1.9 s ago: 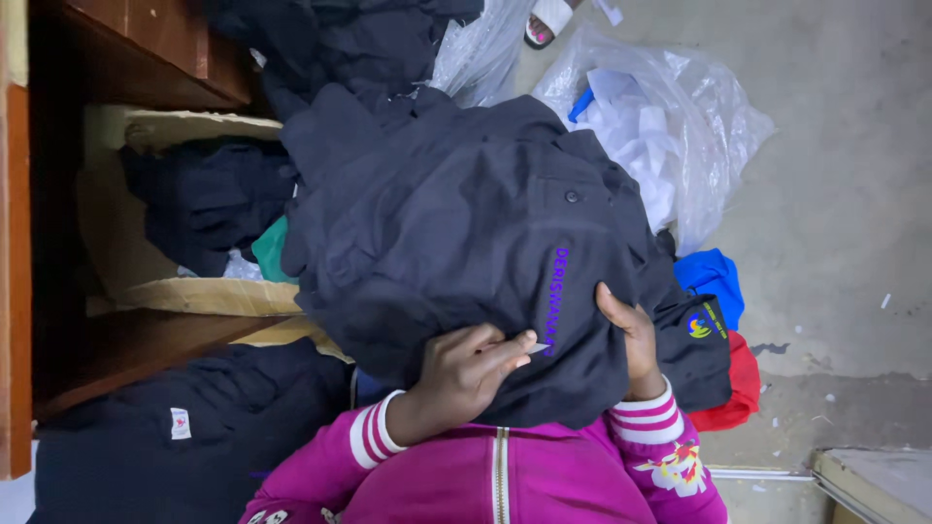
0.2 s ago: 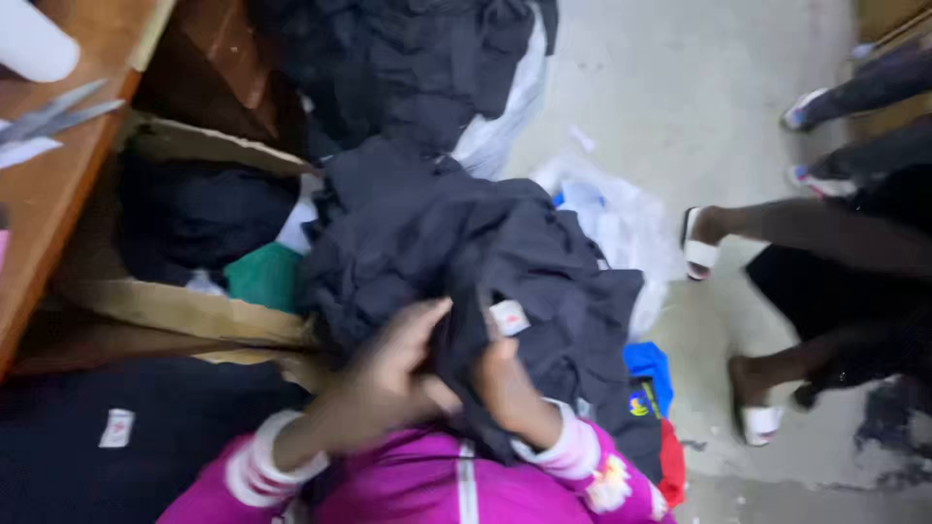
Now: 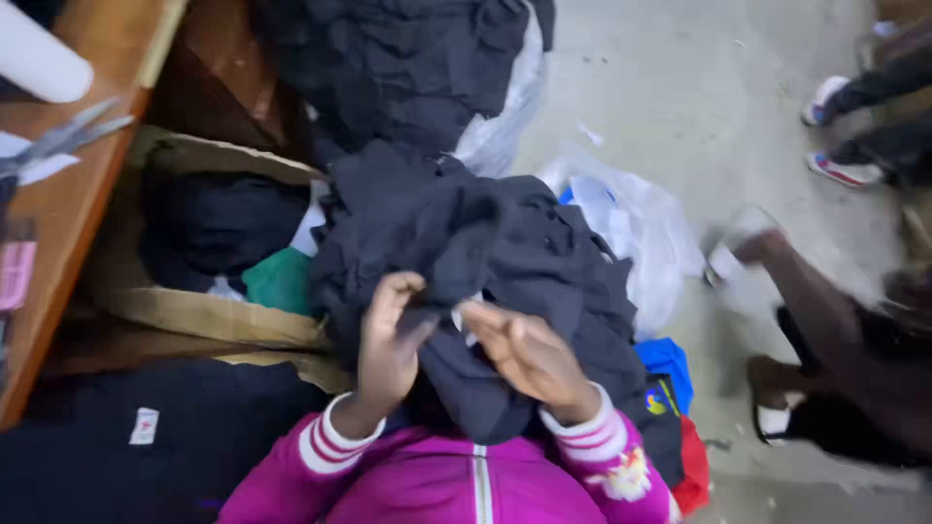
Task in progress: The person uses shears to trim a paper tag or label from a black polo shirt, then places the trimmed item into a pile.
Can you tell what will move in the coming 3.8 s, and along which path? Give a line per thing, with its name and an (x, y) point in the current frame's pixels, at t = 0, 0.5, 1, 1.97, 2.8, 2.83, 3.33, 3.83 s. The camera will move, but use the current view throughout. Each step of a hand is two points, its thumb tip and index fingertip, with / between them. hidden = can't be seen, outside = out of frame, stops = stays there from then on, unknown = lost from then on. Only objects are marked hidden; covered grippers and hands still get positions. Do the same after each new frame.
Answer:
black-handled shears: (41, 148) (41, 148) (41, 148) (41, 148) (3, 156) outside (8, 152) outside
pink thread snips: (16, 268) (16, 268) (16, 268) (16, 268) (16, 268) (16, 268) (56, 262) hidden
black polo shirt with purple embroidery: (466, 306) (471, 312) (474, 299) (420, 296) (426, 272) stops
white backing paper piece: hidden (503, 368) (519, 284) (475, 227) (506, 253) (503, 253) (506, 256) (518, 247)
left hand: (430, 329)/(414, 291) (483, 317)/(492, 325) (455, 297)/(442, 275) (425, 317)/(424, 286) outside outside outside outside
right hand: (513, 313)/(458, 303) (568, 304)/(557, 294) (555, 285)/(541, 279) (488, 302)/(491, 280) (493, 314)/(507, 295) (497, 318)/(499, 299) (512, 306)/(523, 282) (520, 301)/(523, 271)

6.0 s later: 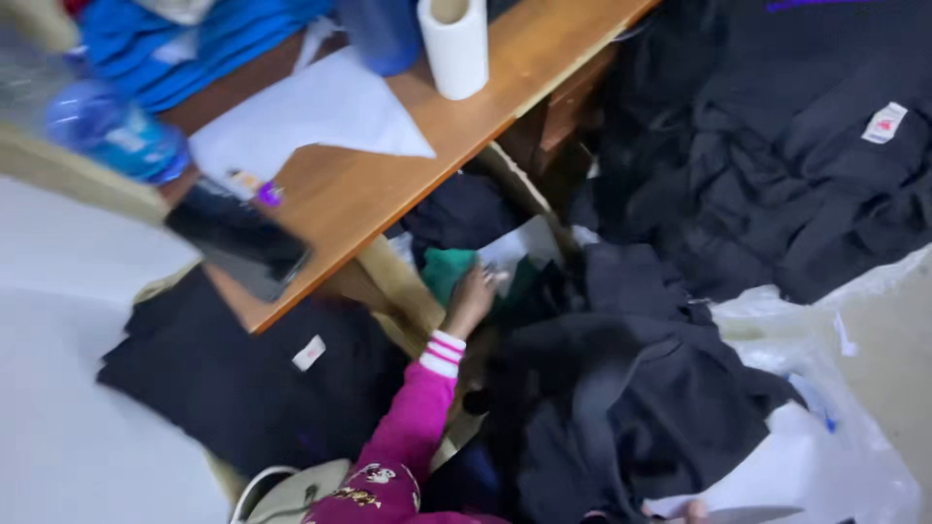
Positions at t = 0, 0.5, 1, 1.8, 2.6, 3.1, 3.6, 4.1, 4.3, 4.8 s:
black-handled shears: hidden outside (636, 517) (593, 492) outside outside outside (648, 502) (613, 372) (680, 421)
pink thread snips: (492, 277) (425, 242) (320, 188) stops
black polo shirt with purple embroidery: hidden (609, 421) (627, 443) (635, 477) (635, 479) (632, 474) (629, 453) (617, 442) (665, 480) outside
white backing paper piece: hidden (752, 482) (770, 504) outside outside outside outside outside outside outside
left hand: (499, 283)/(490, 267) (375, 167)/(314, 140) outside outside outside outside outside outside outside/(688, 506) outside/(726, 480)

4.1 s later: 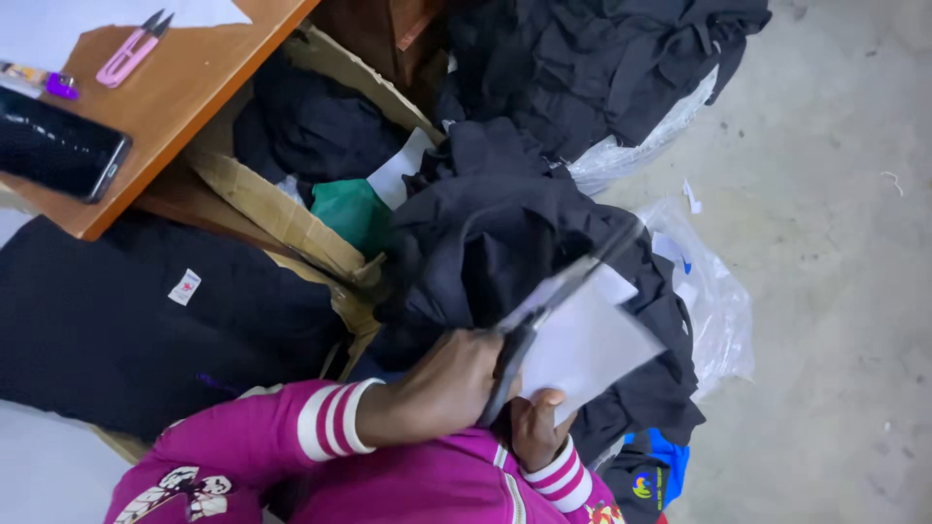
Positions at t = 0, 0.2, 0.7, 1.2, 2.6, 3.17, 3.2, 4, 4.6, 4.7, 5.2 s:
black-handled shears: (536, 317) (482, 203) (557, 253) (410, 126) (541, 322) (488, 373) (486, 374) (510, 351) (456, 359) (464, 362) (495, 371)
black polo shirt with purple embroidery: (495, 262) (518, 276) (532, 315) (500, 298) (544, 286) (544, 293) stops
white backing paper piece: (590, 349) (636, 342) (688, 339) hidden hidden hidden hidden hidden hidden hidden hidden
white backing paper piece: hidden (580, 303) (569, 338) (477, 227) (635, 313) (683, 342) (683, 343) (628, 359) (606, 390) (600, 390) (598, 404)
left hand: (516, 381)/(506, 384) (528, 268)/(529, 253) (579, 310)/(583, 268) (522, 228)/(533, 217) (543, 388)/(521, 348) (457, 413)/(447, 398) (455, 412)/(447, 397) (459, 376)/(466, 362) (418, 388)/(413, 375) (421, 388)/(419, 378) (448, 400)/(450, 379)
right hand: (560, 401)/(553, 352) (626, 395)/(575, 356) (689, 335)/(680, 349) (703, 441)/(667, 414) (544, 371)/(543, 356) (655, 376)/(655, 359) (658, 376)/(661, 360) (596, 387)/(598, 397) (620, 388)/(601, 394) (615, 396)/(603, 384) (589, 412)/(591, 393)

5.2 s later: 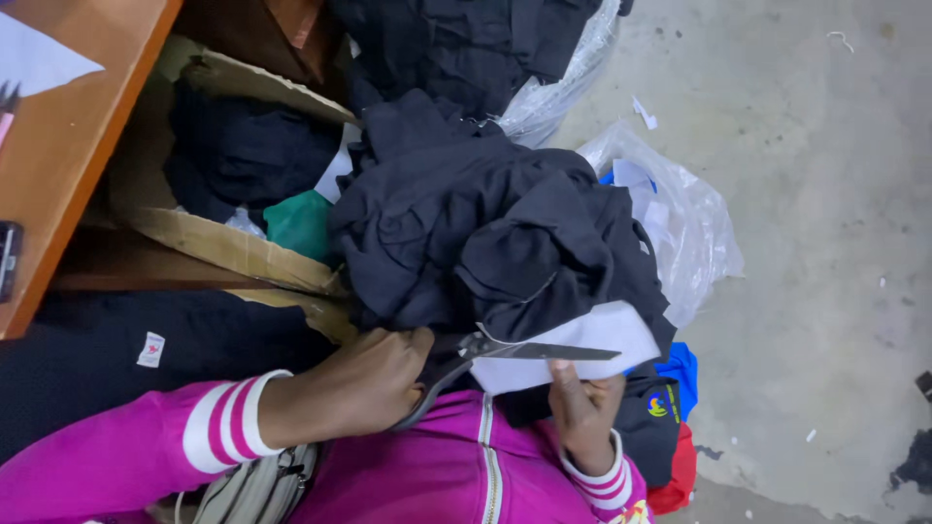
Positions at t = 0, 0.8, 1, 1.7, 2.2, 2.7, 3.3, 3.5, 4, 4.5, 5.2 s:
black-handled shears: (475, 346) (480, 340) (480, 339) (199, 57) (300, 132) (330, 166) (555, 225) (512, 191) (545, 256) (409, 146) (420, 217)
black polo shirt with purple embroidery: (510, 255) (501, 249) (500, 249) (289, 169) (251, 150) (267, 180) stops
black polo shirt with purple embroidery: hidden hidden hidden (508, 275) (508, 275) (508, 275) (522, 266) (535, 271) (517, 261) (495, 276) (478, 276)
white backing paper piece: (571, 352) (531, 344) (513, 350) (734, 372) hidden hidden hidden hidden hidden hidden hidden
white backing paper piece: hidden hidden hidden hidden hidden hidden hidden (575, 265) (552, 277) (529, 288) (554, 251)
left hand: (422, 391)/(420, 371) (418, 381)/(419, 366) (421, 384)/(421, 370) (188, 84)/(173, 68) (288, 151)/(274, 141) (356, 205)/(341, 199) (577, 294)/(549, 276) (543, 281)/(520, 275) (513, 368)/(526, 342) (441, 227)/(425, 204) (464, 277)/(451, 271)
right hand: (561, 364)/(560, 345) (540, 366)/(527, 352) (520, 374)/(512, 353) (752, 359)/(741, 360) (686, 300)/(676, 318) (649, 281)/(655, 291) (569, 346)/(574, 322) (566, 357)/(562, 361) (550, 320)/(541, 312) (564, 298)/(563, 315) (605, 210)/(599, 220)

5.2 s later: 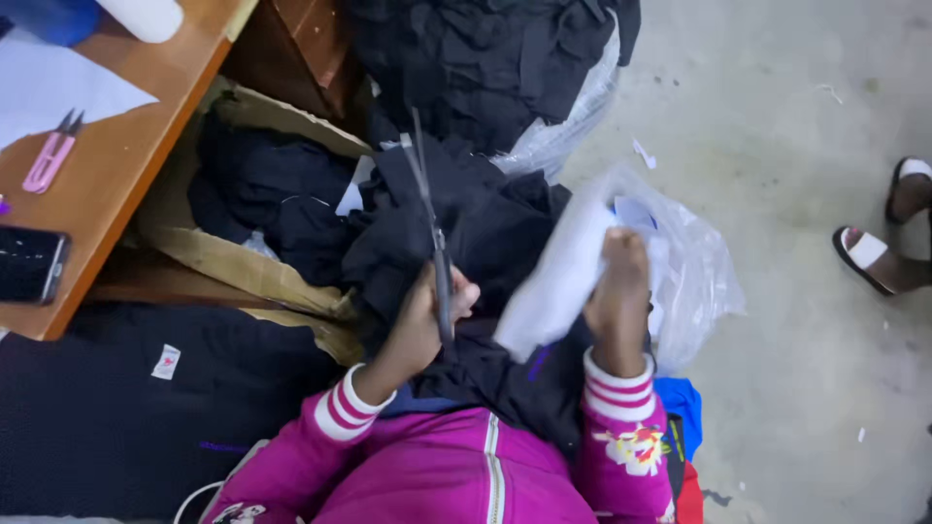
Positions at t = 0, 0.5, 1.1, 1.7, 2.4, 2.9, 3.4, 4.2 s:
black-handled shears: (437, 240) (525, 259) (456, 388) (441, 394) (511, 331) (527, 302) (523, 188) (455, 141)
black polo shirt with purple embroidery: (488, 298) (486, 280) (490, 290) (475, 285) (479, 271) (474, 263) (546, 281) (525, 290)
white backing paper piece: (561, 277) (545, 281) (575, 273) (583, 273) (580, 303) (578, 304) (698, 293) hidden
white backing paper piece: hidden hidden hidden hidden hidden hidden (538, 264) (546, 209)
left hand: (476, 297)/(463, 292) (520, 319)/(503, 308) (441, 438)/(427, 441) (414, 453)/(403, 450) (501, 396)/(483, 400) (519, 369)/(500, 363) (544, 236)/(517, 199) (522, 209)/(509, 192)
right hand: (609, 239)/(602, 249) (574, 332)/(564, 314) (591, 316)/(573, 301) (600, 316)/(585, 286) (580, 352)/(554, 332) (561, 362)/(541, 340) (687, 325)/(692, 317) (626, 365)/(622, 350)

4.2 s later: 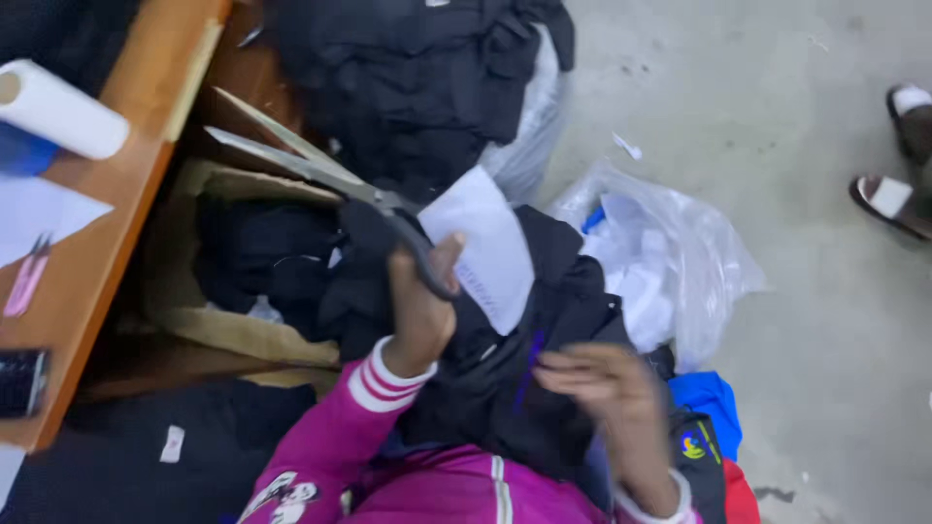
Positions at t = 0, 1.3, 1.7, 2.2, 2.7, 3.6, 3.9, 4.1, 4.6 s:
black-handled shears: (379, 199) (393, 308) (427, 398) (436, 384) (418, 387) (438, 405) (442, 398) (442, 393) (434, 388)
black polo shirt with purple embroidery: (481, 327) (443, 322) (444, 317) (423, 318) (441, 306) (436, 316) (433, 308) (441, 306) (426, 308)
white backing paper piece: (484, 245) (439, 282) (490, 294) (486, 313) (507, 355) (504, 377) (496, 394) (508, 389) (477, 387)
left hand: (460, 250)/(444, 235) (414, 359)/(401, 343) (411, 451)/(392, 449) (417, 437)/(409, 425) (370, 429)/(372, 418) (400, 467)/(395, 456) (417, 457)/(406, 444) (412, 445)/(405, 434) (381, 444)/(383, 427)
right hand: (599, 387)/(597, 369) (415, 375)/(421, 339) (500, 329)/(496, 341) (494, 355)/(497, 399) (589, 379)/(519, 347) (501, 399)/(518, 432) (481, 417)/(505, 454) (487, 417)/(487, 396) (481, 409)/(483, 403)

